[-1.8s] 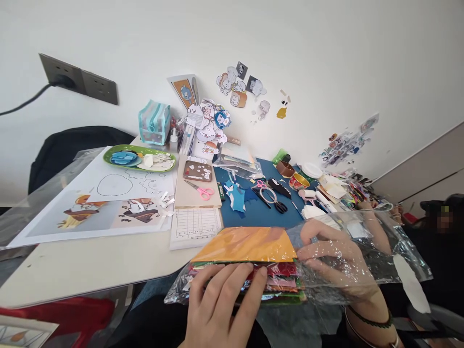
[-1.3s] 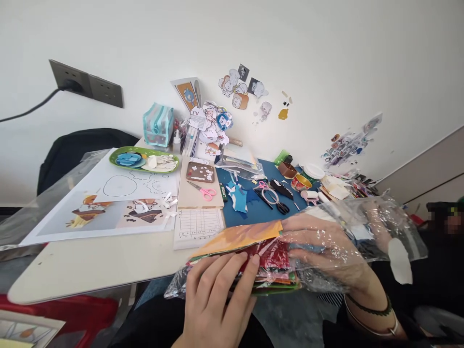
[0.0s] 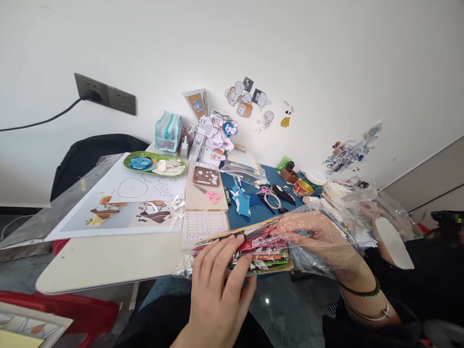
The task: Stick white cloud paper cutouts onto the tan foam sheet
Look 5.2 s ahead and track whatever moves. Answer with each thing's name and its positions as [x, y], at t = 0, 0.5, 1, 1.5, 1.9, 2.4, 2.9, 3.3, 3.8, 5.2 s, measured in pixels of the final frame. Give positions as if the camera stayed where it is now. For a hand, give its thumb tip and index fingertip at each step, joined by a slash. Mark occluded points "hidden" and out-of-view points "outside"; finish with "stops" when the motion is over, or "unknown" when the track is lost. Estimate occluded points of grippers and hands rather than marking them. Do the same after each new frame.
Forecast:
clear plastic bag of colored foam sheets: [250, 249] [246, 240] [243, 244] [246, 250] [253, 250] [256, 247] [257, 260] [259, 268] [257, 264] [247, 245]
tan-orange foam sheet: [239, 231] [239, 221] hidden hidden hidden hidden hidden [253, 242] [252, 241] hidden
left hand: [243, 265]/[251, 256] [242, 256]/[246, 245] [239, 271]/[253, 262] [244, 276]/[256, 272] [241, 264]/[239, 242] [246, 264]/[245, 245] [247, 273]/[258, 269] [247, 276]/[259, 285] [249, 279]/[259, 278] [219, 256]/[217, 251]
right hand: [283, 237]/[269, 236] [280, 233]/[267, 230] [272, 252]/[259, 230] [276, 244]/[257, 232] [274, 245]/[259, 233] [280, 239]/[269, 228] [285, 256]/[273, 244] [289, 278]/[272, 258] [291, 277]/[277, 254] [257, 264]/[234, 235]

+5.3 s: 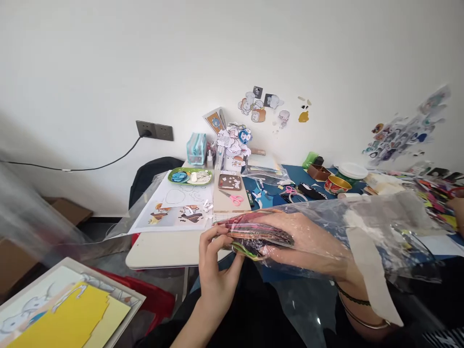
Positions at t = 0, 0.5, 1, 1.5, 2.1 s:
clear plastic bag of colored foam sheets: [257, 237] [274, 234] [288, 211] [289, 222] [316, 238]
left hand: [237, 246]/[232, 240] [273, 254]/[264, 203] [271, 216]/[257, 199] [267, 223]/[260, 204] [232, 209]/[235, 217]
right hand: [260, 249]/[240, 222] [295, 232]/[284, 218] [342, 248]/[334, 227] [298, 227]/[300, 220] [326, 242]/[314, 238]

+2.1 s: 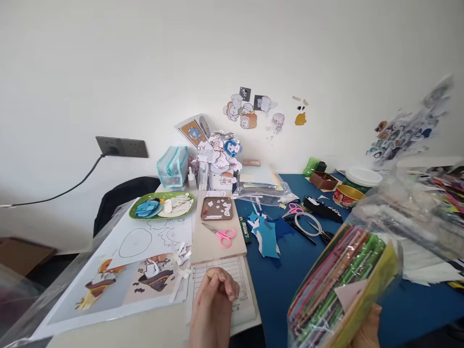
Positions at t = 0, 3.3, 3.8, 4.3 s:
clear plastic bag of colored foam sheets: [344, 285] hidden hidden [329, 285]
left hand: [217, 272]/[223, 284] [221, 276]/[228, 291] [223, 278]/[228, 289] [226, 278]/[230, 287]

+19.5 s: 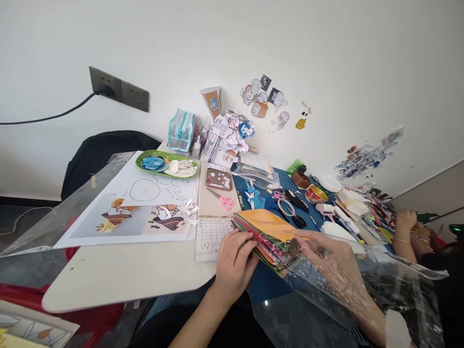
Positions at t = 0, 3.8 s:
clear plastic bag of colored foam sheets: [272, 246] [283, 231]
tan-orange foam sheet: [268, 223] [277, 169]
left hand: [252, 251]/[257, 245] [258, 238]/[266, 217]
right hand: [300, 237]/[297, 234] [287, 168]/[286, 167]

